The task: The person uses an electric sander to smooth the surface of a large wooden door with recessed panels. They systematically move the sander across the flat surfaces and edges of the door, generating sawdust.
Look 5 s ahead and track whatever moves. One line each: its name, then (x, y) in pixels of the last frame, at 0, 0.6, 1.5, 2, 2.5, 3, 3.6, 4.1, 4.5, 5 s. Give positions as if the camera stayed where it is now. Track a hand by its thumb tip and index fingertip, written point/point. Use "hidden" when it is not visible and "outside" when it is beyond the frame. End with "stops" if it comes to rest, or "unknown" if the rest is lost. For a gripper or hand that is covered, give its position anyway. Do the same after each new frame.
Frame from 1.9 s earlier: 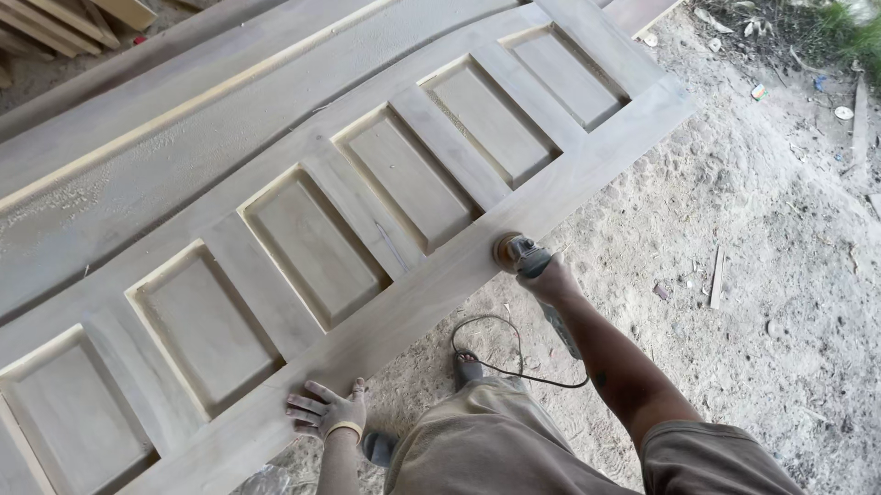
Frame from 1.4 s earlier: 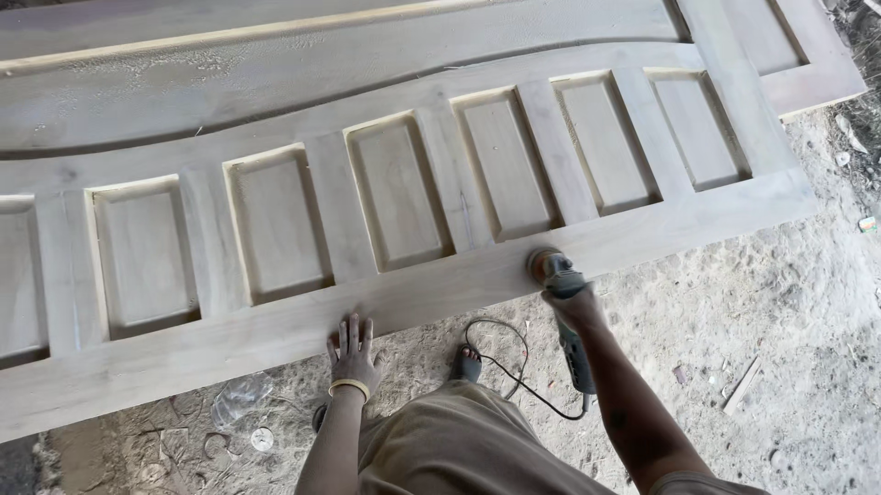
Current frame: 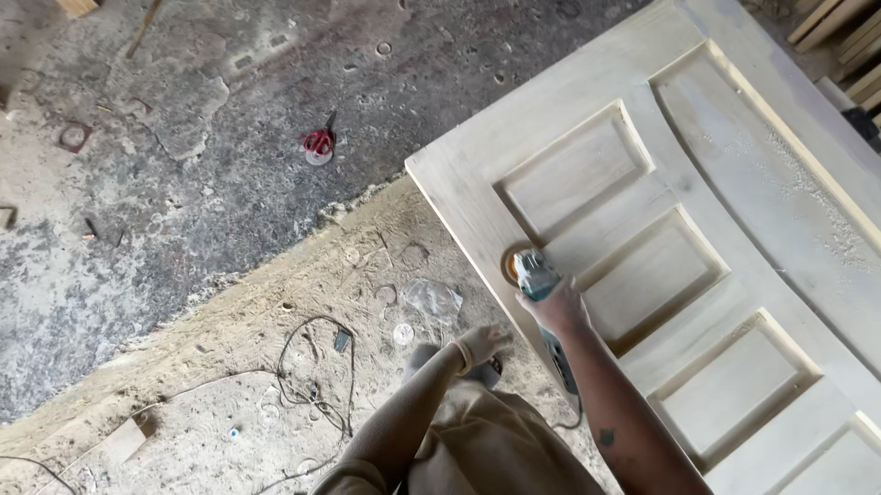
teal corded electric sander: (541, 285) (481, 213) (529, 336) (586, 438) (633, 483) (716, 393) (768, 278) (714, 184) (703, 161) (780, 241)
left hand: (514, 340)/(507, 336) (517, 252)/(509, 227) (460, 252)/(472, 220) (476, 286)/(498, 249) (522, 291)/(524, 269) (636, 250)/(635, 224) (630, 282)/(631, 242) (633, 287)/(631, 251) stops
right hand: (518, 300)/(567, 282) (467, 222)/(508, 208) (509, 327)/(537, 347) (568, 417)/(587, 451) (613, 460)/(621, 473) (695, 377)/(721, 408) (747, 267)/(775, 293) (699, 180)/(729, 197) (686, 161)/(717, 171) (760, 235)/(792, 258)

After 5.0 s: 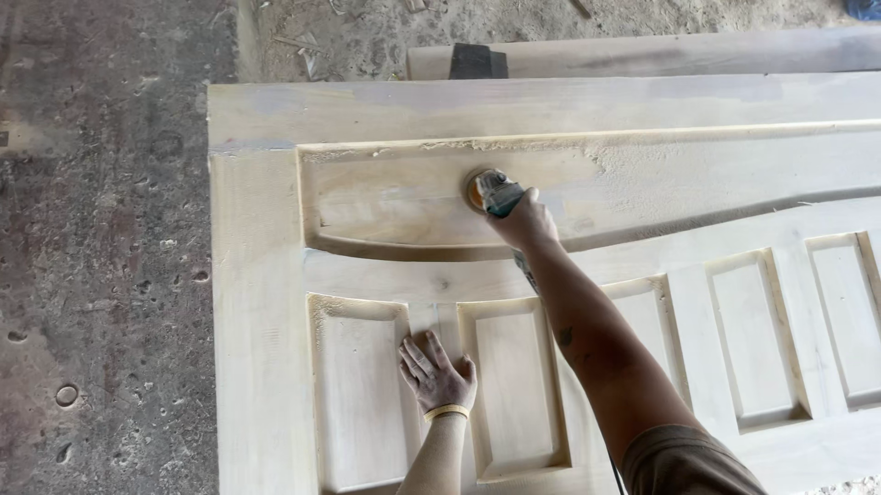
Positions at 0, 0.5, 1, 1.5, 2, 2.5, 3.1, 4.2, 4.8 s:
teal corded electric sander: (504, 202) (619, 211) (576, 212) (643, 199) (683, 193) (507, 212) (597, 221) (558, 234) (367, 196)
right hand: (486, 218)/(526, 202) (599, 222)/(639, 211) (563, 224)/(572, 193) (630, 207)/(662, 201) (661, 199)/(701, 203) (503, 229)/(531, 207) (571, 228)/(618, 229) (533, 243)/(585, 236) (354, 215)/(397, 190)

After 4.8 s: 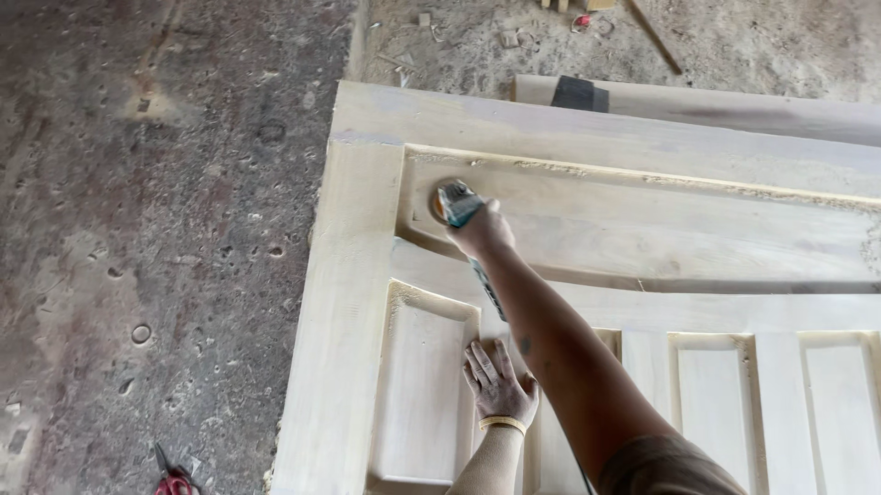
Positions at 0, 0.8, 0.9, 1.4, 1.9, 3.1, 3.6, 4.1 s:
teal corded electric sander: (463, 213) (644, 217) (690, 221) (864, 254) (676, 235) outside outside (823, 237)
left hand: (528, 377)/(494, 341) (534, 375)/(500, 343) (534, 375)/(500, 342) (531, 377)/(500, 343) (532, 381)/(501, 349) (764, 341)/(712, 324) (769, 342)/(718, 327) (772, 343)/(718, 327)
right hand: (449, 229)/(489, 211) (628, 228)/(671, 219) (669, 230)/(713, 226) (839, 252)/outside (688, 239)/(669, 212) outside outside (822, 257)/(840, 240)

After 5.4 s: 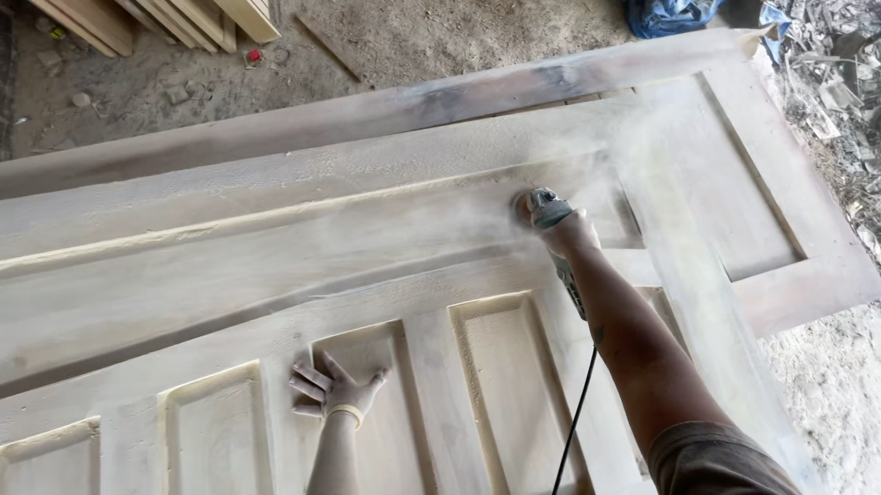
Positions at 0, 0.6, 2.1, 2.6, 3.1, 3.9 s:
teal corded electric sander: (551, 217) (535, 227) (627, 195) (613, 193) (467, 213) (404, 160)
left hand: (386, 364)/(318, 348) (391, 365)/(322, 346) (394, 361)/(326, 343) (395, 363)/(328, 348) (377, 345)/(325, 342) (382, 344)/(336, 340)
right hand: (534, 214)/(557, 209) (512, 232)/(533, 229) (604, 208)/(648, 206) (592, 204)/(631, 199) (457, 234)/(489, 212) (384, 172)/(411, 148)

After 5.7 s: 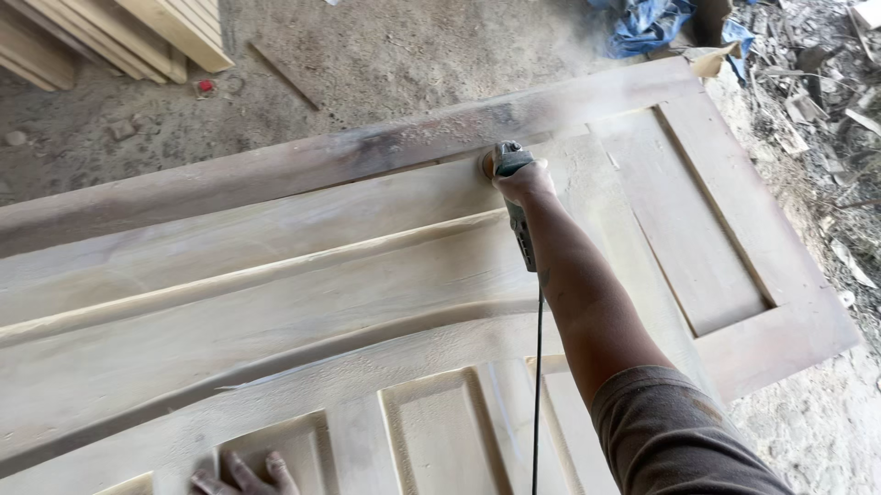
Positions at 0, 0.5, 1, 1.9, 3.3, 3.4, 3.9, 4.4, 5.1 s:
teal corded electric sander: (512, 166) (622, 170) (421, 189) (234, 244) (243, 251) (181, 258) outside (8, 262) (222, 219)
left hand: (268, 449)/(223, 447) (278, 449)/(229, 447) (289, 438)/(243, 434) (263, 457)/(190, 413) (213, 456)/(173, 405) (169, 483)/(175, 427) outside outside outside
right hand: (497, 182)/(537, 170) (601, 180)/(634, 177) (403, 207)/(449, 188) (213, 270)/(266, 236) (213, 271)/(281, 245) (156, 284)/(224, 254) outside outside/(53, 251) (203, 234)/(224, 214)

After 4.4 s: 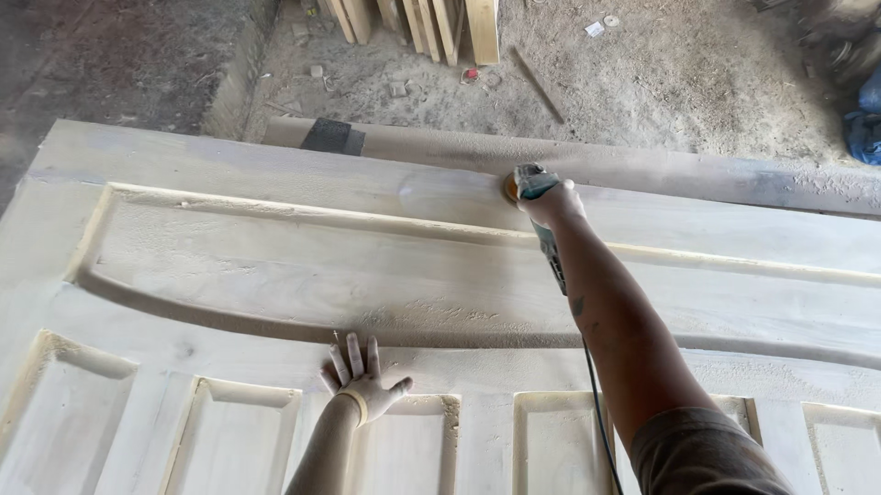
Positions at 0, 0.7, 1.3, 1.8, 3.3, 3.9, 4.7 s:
teal corded electric sander: (537, 188) (668, 208) (503, 192) (310, 169) (52, 186) (67, 171) (163, 151)
left hand: (413, 385)/(371, 341) (411, 392)/(374, 335) (418, 397)/(383, 336) (156, 322)/(130, 296) (18, 356)/outside (18, 356)/outside (33, 357)/outside
right hand: (516, 204)/(562, 191) (646, 215)/(661, 204) (482, 198)/(504, 181) (286, 190)/(343, 172) (42, 217)/(90, 168) (59, 193)/(95, 144) (143, 178)/(199, 149)

